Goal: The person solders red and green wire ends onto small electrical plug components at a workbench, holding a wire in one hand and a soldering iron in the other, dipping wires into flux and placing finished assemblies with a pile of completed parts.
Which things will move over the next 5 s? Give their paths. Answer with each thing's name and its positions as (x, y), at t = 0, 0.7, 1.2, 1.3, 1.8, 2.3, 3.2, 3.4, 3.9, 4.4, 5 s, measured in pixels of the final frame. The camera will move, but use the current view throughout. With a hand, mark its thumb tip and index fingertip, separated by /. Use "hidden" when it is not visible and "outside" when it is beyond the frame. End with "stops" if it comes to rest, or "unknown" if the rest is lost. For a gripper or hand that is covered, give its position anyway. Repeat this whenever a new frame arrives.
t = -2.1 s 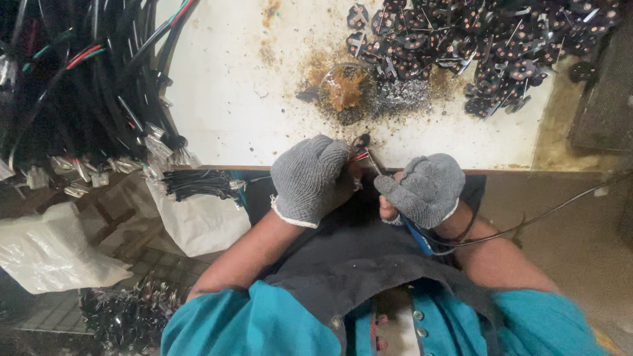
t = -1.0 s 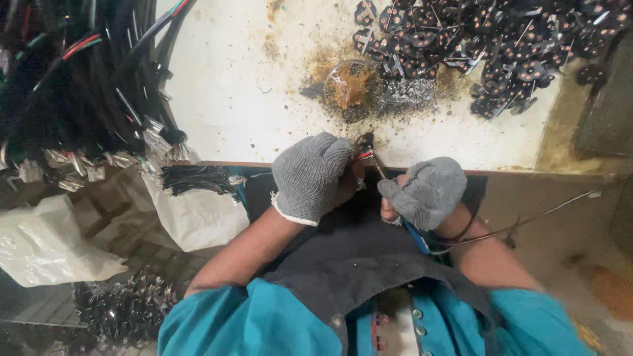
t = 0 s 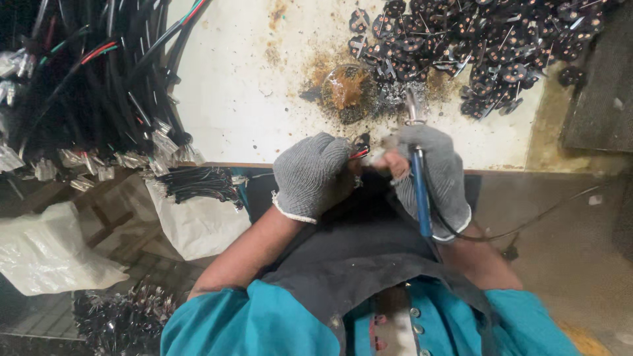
blue-handled soldering iron: (418, 173) (417, 160) (413, 160) (413, 158) (407, 149) (430, 185) (428, 180) (454, 170) (431, 161) (431, 166) (426, 178)
black cable with round contact disc: (359, 153) (357, 158) (356, 156) (356, 154) (358, 148) (365, 182) (350, 181) (298, 129) (301, 100) (301, 100) (348, 182)
left hand: (354, 162)/(346, 155) (355, 164)/(347, 156) (356, 163)/(348, 159) (354, 163)/(348, 157) (355, 157)/(347, 156) (369, 192)/(372, 156) (368, 190)/(354, 187) (326, 132)/(315, 137) (321, 102)/(311, 104) (321, 104)/(311, 105) (354, 199)/(345, 194)
right hand: (385, 153)/(385, 151) (360, 161)/(371, 155) (359, 161)/(369, 155) (358, 160)/(368, 153) (364, 154)/(392, 121) (374, 183)/(388, 174) (375, 186)/(382, 181) (393, 161)/(402, 158) (392, 144)/(412, 142) (391, 147)/(401, 143) (375, 173)/(384, 141)

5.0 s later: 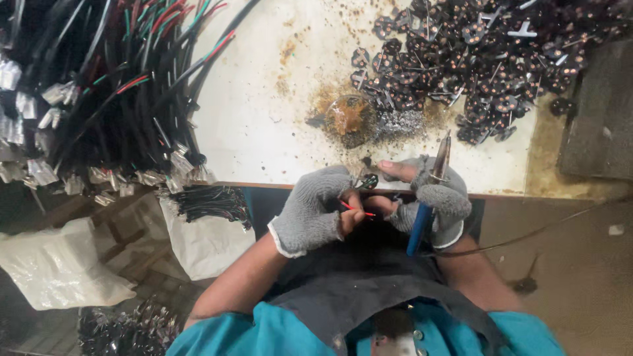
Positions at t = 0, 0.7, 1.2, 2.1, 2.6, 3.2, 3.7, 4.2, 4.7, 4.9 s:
blue-handled soldering iron: (427, 201) (398, 198) (404, 187) (408, 205) (406, 226) (411, 223) (405, 227) (406, 225) (408, 229) (406, 232)
black cable with round contact disc: (351, 203) (366, 196) (362, 171) stops
left hand: (356, 219)/(349, 214) (360, 217)/(356, 208) (356, 182)/(351, 176) (361, 171)/(353, 169) (360, 177)/(354, 172) (360, 177)/(353, 174) (359, 179)/(354, 172) (360, 181)/(354, 173) (360, 183)/(353, 174) (358, 188)/(353, 173)
right hand: (377, 194)/(386, 165) (374, 183)/(367, 172) (370, 179)/(374, 163) (375, 213)/(389, 178) (385, 217)/(387, 204) (387, 215)/(391, 200) (384, 216)/(386, 208) (387, 213)/(388, 203) (388, 219)/(389, 209) (390, 225)/(390, 219)

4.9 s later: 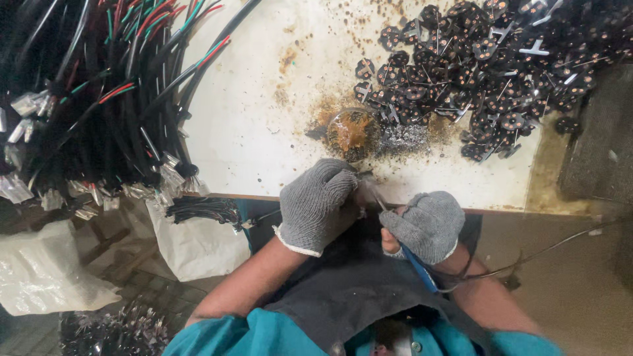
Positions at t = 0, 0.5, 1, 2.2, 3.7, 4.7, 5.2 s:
blue-handled soldering iron: (402, 240) (434, 220) (407, 197) (422, 198) (418, 190) (412, 195) (410, 201)
left hand: (356, 199)/(352, 185) (356, 198)/(352, 185) (356, 190)/(352, 184) (360, 191)/(352, 187) outside outside unknown
right hand: (385, 232)/(386, 226) (397, 217)/(402, 200) (376, 188)/(373, 179) (380, 183)/(389, 176) (377, 179)/(380, 170) (376, 183)/(379, 173) (375, 188)/(377, 182)

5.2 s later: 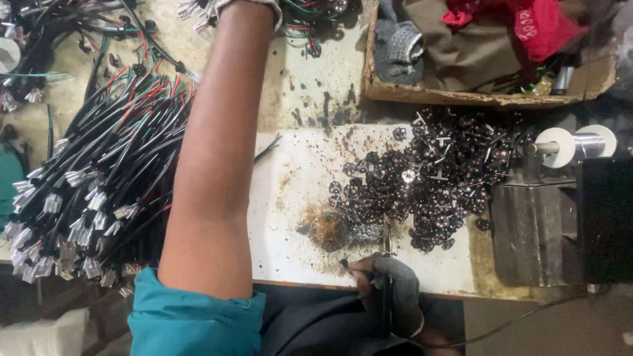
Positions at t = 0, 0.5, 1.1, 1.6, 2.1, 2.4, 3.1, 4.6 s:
blue-handled soldering iron: (386, 285) (390, 282) (456, 264) (467, 267) (481, 279) (398, 294) (402, 297) (380, 290)
bundle of black cables with discs attached: (279, 38) (299, 54) hidden hidden hidden hidden hidden hidden
small black contact disc: hidden hidden (423, 242) (431, 243) (385, 268) (354, 285) (360, 288) (349, 265)
black cable with red and green wire ends: (213, 194) (213, 194) (213, 194) (213, 194) (213, 194) (213, 194) (213, 194) (125, 231)
right hand: (356, 273)/(357, 268) (359, 272)/(361, 267) (421, 251)/(449, 240) (439, 248)/(452, 248) (434, 261)/(458, 261) (362, 290)/(366, 285) (372, 291)/(370, 282) (351, 273)/(366, 264)

